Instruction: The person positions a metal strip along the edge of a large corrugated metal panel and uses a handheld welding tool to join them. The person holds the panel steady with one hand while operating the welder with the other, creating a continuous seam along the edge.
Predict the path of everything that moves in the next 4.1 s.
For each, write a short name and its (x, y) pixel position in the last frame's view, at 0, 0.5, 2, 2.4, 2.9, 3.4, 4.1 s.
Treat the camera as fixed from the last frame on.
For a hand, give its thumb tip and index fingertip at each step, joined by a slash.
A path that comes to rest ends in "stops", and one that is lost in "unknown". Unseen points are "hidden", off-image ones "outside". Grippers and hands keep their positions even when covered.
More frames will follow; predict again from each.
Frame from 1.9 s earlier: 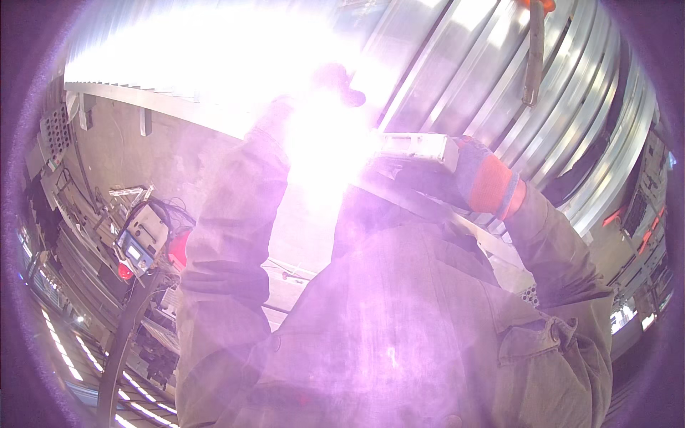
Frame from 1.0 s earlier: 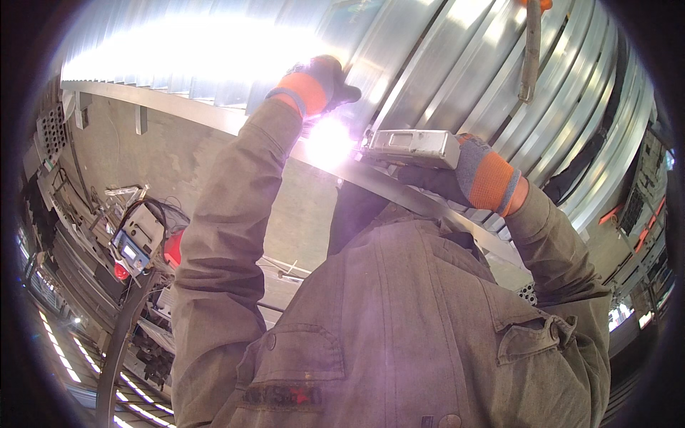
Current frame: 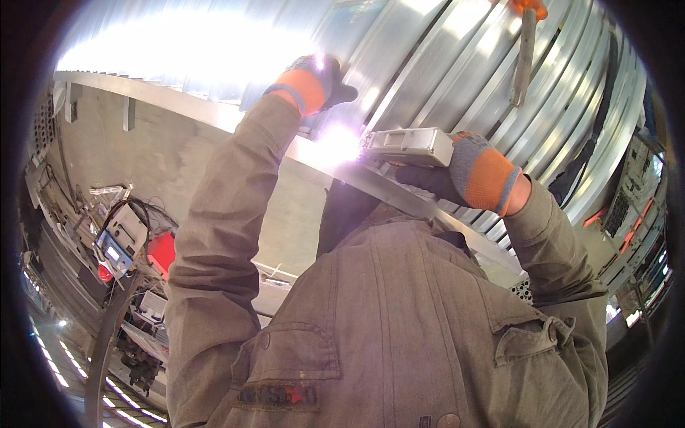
left hand: (351, 95)/(323, 93) (356, 88)/(331, 87) (364, 70)/(334, 86) (359, 64)/(331, 87) stops
right hand: (414, 180)/(411, 164) (423, 172)/(419, 149) (408, 172)/(393, 148) (413, 174)/(399, 147) (423, 176)/(409, 152) (429, 175)/(421, 152) (427, 181)/(417, 156)

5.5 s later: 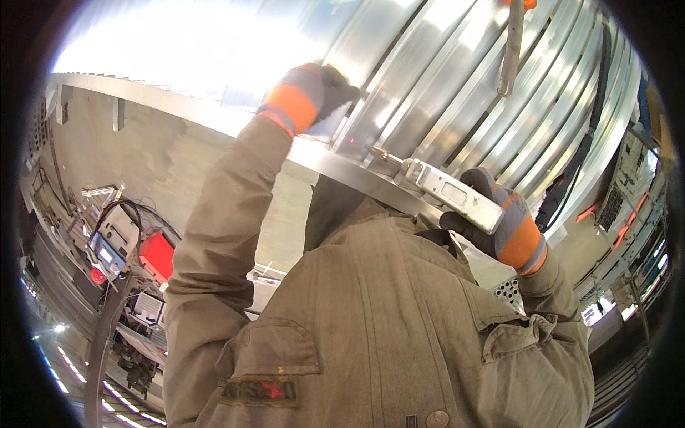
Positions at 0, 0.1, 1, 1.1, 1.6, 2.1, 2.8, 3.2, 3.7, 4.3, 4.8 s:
silver handheld laser welding gun: (449, 195) (453, 198) (432, 160) (427, 156) (425, 155) (420, 155) (423, 155) (424, 158) (426, 157) (423, 160) (489, 255)
left hand: (356, 94)/(335, 103) (368, 103)/(344, 106) (368, 107)/(334, 105) (368, 108)/(337, 100) (367, 105)/(333, 105) (364, 103)/(332, 104) (362, 100)/(334, 101) (361, 107)/(333, 105) (366, 105)/(334, 107) (368, 104)/(346, 105) (389, 106)/(364, 114)
right hand: (452, 221)/(462, 193) (455, 221)/(462, 197) (436, 189)/(429, 164) (435, 187)/(429, 161) (429, 184)/(419, 163) (445, 180)/(440, 158) (446, 173)/(435, 160) (448, 181)/(439, 168) (439, 184)/(438, 170) (427, 191)/(425, 169) (488, 269)/(508, 251)

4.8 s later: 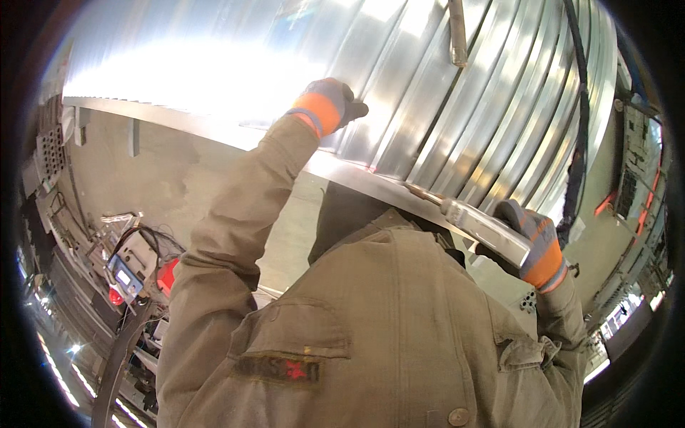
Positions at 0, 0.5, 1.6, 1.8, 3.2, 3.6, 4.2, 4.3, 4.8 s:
silver handheld laser welding gun: (482, 230) (506, 220) (423, 153) stops
left hand: (361, 101)/(342, 114) (360, 107)/(336, 113) (363, 111)/(338, 120) (364, 108)/(338, 116) (359, 111)/(338, 123) (365, 114)/(339, 116) (366, 115)/(339, 114) (366, 115)/(340, 114) (364, 109)/(340, 119)
right hand: (484, 247)/(502, 221) (500, 247)/(501, 225) (429, 183)/(416, 161) (431, 181)/(419, 157) (434, 179)/(419, 162) (424, 177)/(412, 163) (437, 180)/(423, 162) (441, 175)/(432, 159) (431, 179)/(424, 161)

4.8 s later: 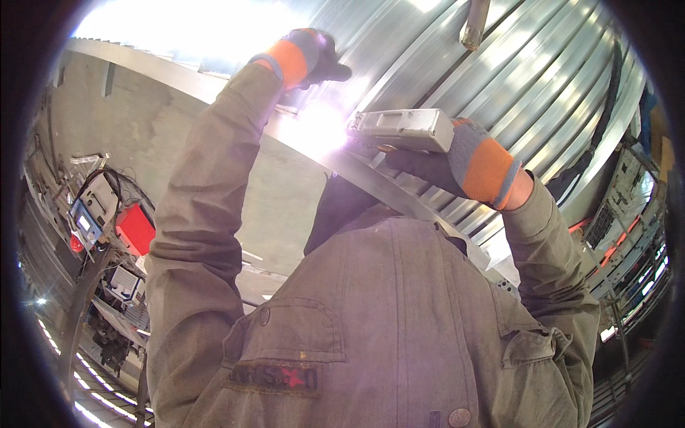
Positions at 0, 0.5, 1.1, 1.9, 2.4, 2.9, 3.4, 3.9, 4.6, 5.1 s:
silver handheld laser welding gun: (402, 129) (396, 118) (436, 155) (407, 135) (408, 135) (407, 132) (401, 125) (417, 137) (408, 138) (406, 139)
left hand: (345, 70)/(316, 77) (345, 70)/(321, 72) (345, 14)/(342, 15) (245, 107)/(263, 94) (255, 112)/(263, 103) (262, 105)/(264, 102) (254, 105)/(265, 101) (245, 135)/(277, 122) (271, 136)/(297, 126) (268, 135)/(294, 124)
right hand: (403, 164)/(400, 141) (391, 158)/(389, 131) (429, 189)/(427, 158) (401, 170)/(392, 144) (412, 169)/(403, 144) (400, 164)/(390, 139) (401, 160)/(391, 134) (419, 169)/(408, 140) (417, 171)/(406, 143) (427, 175)/(417, 152)

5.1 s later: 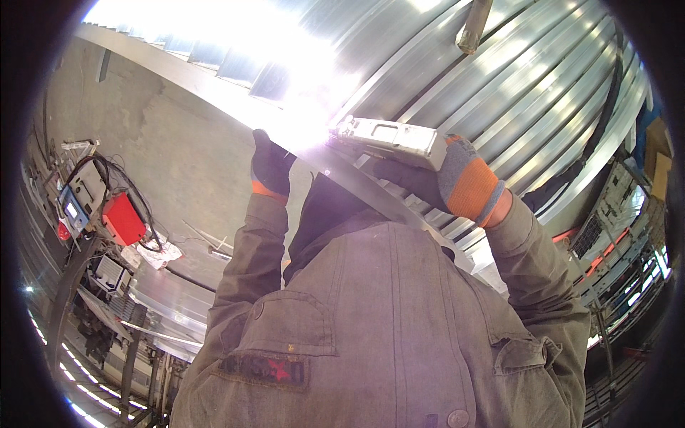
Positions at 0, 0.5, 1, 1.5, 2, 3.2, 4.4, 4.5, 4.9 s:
silver handheld laser welding gun: (393, 140) (393, 136) (390, 128) (412, 144) (395, 135) (391, 136) (400, 136) (417, 151) (434, 211)
left hand: (254, 130)/(281, 119) (254, 129)/(282, 118) (258, 128)/(284, 120) (253, 128)/(276, 124) (250, 130)/(273, 125) (252, 130)/(273, 123) (254, 130)/(262, 126) (249, 127)/(246, 124) (326, 67)/(317, 69)
right hand: (413, 178)/(404, 154) (416, 175)/(405, 154) (411, 163)/(404, 150) (422, 178)/(413, 160) (403, 168)/(391, 150) (406, 168)/(394, 145) (401, 183)/(397, 144) (418, 198)/(416, 154) (439, 241)/(450, 200)

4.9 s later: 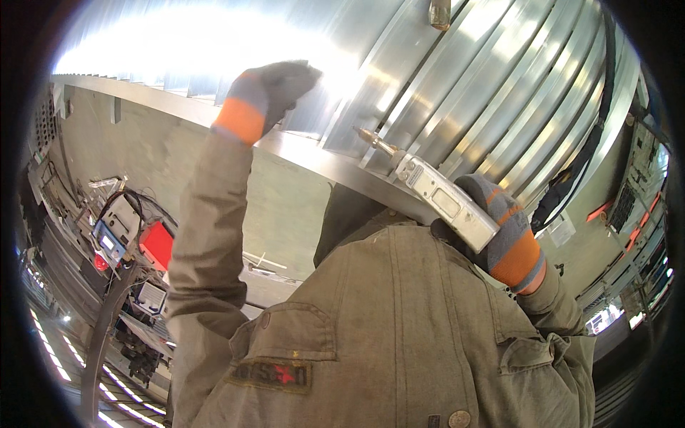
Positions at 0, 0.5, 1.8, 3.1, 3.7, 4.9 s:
silver handheld laser welding gun: (443, 200) (452, 195) (418, 155) (421, 159) stops
left hand: (309, 77)/(305, 80) (368, 90)/(337, 88) (367, 97)/(335, 84) (365, 92)/(330, 91) (366, 93)/(335, 87) (236, 116)/(225, 109)
right hand: (453, 231)/(459, 186) (452, 223)/(458, 194) (423, 181)/(411, 158) (423, 188)/(411, 166) (434, 183)/(421, 171) (439, 185)/(431, 162)

